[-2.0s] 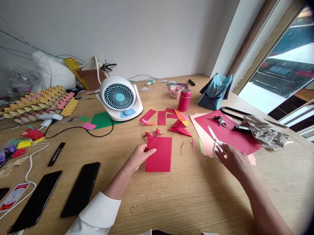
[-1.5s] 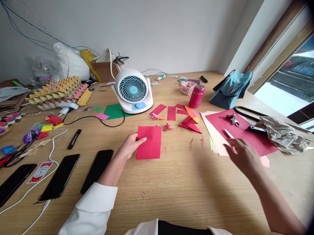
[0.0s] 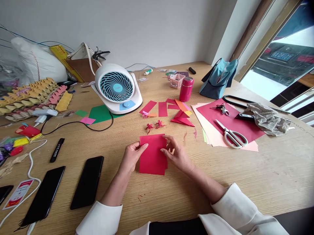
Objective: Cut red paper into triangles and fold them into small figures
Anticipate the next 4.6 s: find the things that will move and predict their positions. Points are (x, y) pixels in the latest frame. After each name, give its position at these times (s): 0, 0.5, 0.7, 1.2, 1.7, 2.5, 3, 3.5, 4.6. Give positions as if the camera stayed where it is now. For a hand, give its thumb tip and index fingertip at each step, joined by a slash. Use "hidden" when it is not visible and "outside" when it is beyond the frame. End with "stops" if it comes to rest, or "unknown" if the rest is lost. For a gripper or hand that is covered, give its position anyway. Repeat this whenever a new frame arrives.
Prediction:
red paper sheet with diagonal fold: (153, 155) (150, 161) (157, 159) (172, 150) (168, 159) (172, 163) (174, 163) (173, 163) (168, 162)
flat red paper rectangle: (166, 163) (137, 159) (133, 154) (123, 152) stops
left hand: (150, 144)/(149, 144) (142, 143)/(141, 148) (129, 141)/(128, 147) (150, 154)/(148, 135) (168, 170)/(172, 171) (173, 169)/(169, 173) (171, 165)/(168, 168) (171, 166)/(168, 169) (173, 180)/(180, 169)
right hand: (162, 149)/(162, 138) (160, 151)/(166, 151) (166, 149)/(171, 150) (188, 156)/(189, 155) (185, 172)/(183, 171) (186, 169)/(190, 173) (187, 169)/(189, 168) (189, 176)/(184, 169) (186, 176)/(182, 165)

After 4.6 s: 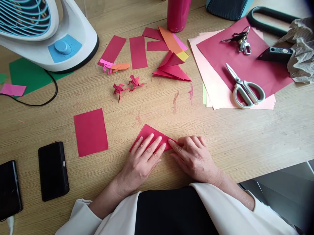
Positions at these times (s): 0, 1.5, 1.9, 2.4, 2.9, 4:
left hand: (158, 158)/(167, 146) (163, 161)/(166, 145) (166, 163)/(169, 144) (166, 162)/(169, 144) (166, 163)/(169, 145) (177, 173)/(175, 146)
right hand: (173, 153)/(169, 141) (172, 153)/(170, 141) (180, 157)/(173, 146) (180, 160)/(175, 146) (182, 160)/(178, 146) (182, 157)/(175, 148)

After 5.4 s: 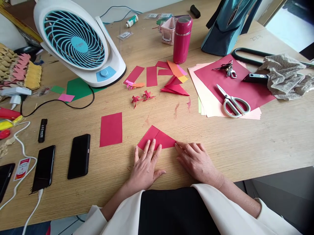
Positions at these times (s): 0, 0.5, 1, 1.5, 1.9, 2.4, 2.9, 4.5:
white-handled scissors: (230, 101) (230, 101) (230, 101) (230, 101) (230, 101) (230, 101) (230, 101) (186, 99)
red paper sheet with diagonal fold: (156, 138) (157, 139) (158, 143) (162, 145) (163, 147) (161, 131) (160, 134) hidden
left hand: (166, 170)/(161, 145) (156, 169)/(149, 148) (151, 147)/(146, 136) (157, 150)/(154, 140) (157, 155)/(157, 140) (160, 140)/(157, 140) (149, 136)/(150, 138) unknown
right hand: (179, 155)/(175, 146) (181, 154)/(178, 144) (181, 161)/(178, 155) (184, 160)/(181, 151) (166, 162)/(170, 157) (155, 144)/(163, 145) (155, 147)/(162, 147) (180, 112)/(183, 109)

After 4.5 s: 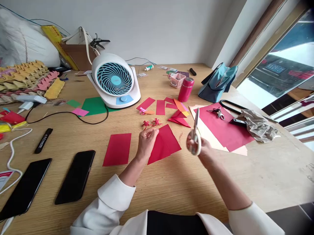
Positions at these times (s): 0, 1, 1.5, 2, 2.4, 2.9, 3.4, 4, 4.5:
white-handled scissors: (195, 132) (195, 142) (188, 142) (174, 155) (171, 157) stops
red paper sheet with diagonal fold: hidden (175, 136) (168, 130) (153, 123) (158, 127) (157, 129) stops
right hand: (190, 142)/(191, 139) (178, 145)/(186, 148) (177, 147)/(180, 148) (173, 160)/(167, 162) (168, 163)/(168, 169) (167, 163)/(169, 170) stops

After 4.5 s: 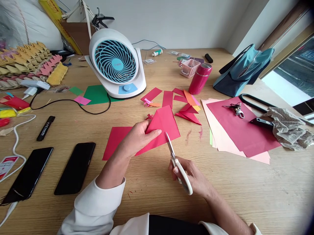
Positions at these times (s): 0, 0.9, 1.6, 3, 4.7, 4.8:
red paper sheet with diagonal fold: (161, 127) (161, 128) (160, 127) (162, 132) hidden (168, 141)

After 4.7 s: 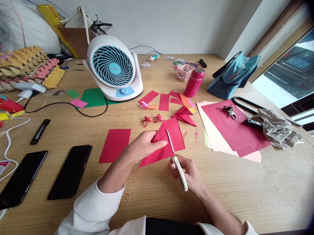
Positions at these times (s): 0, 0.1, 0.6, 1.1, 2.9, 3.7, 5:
white-handled scissors: (175, 158) (176, 158) (176, 158) (179, 158) (198, 143) (187, 145) (223, 134)
red paper sheet with diagonal fold: hidden (164, 142) (163, 141) (166, 149) hidden (155, 141) (150, 146)
narrow red paper strip: hidden hidden hidden hidden (181, 160) (192, 140) (179, 130)
right hand: (169, 164)/(173, 173) (169, 164)/(173, 172) (169, 164)/(174, 171) (170, 164)/(177, 172) (190, 149)/(188, 152) (189, 153)/(192, 153) (220, 140)/(225, 144)

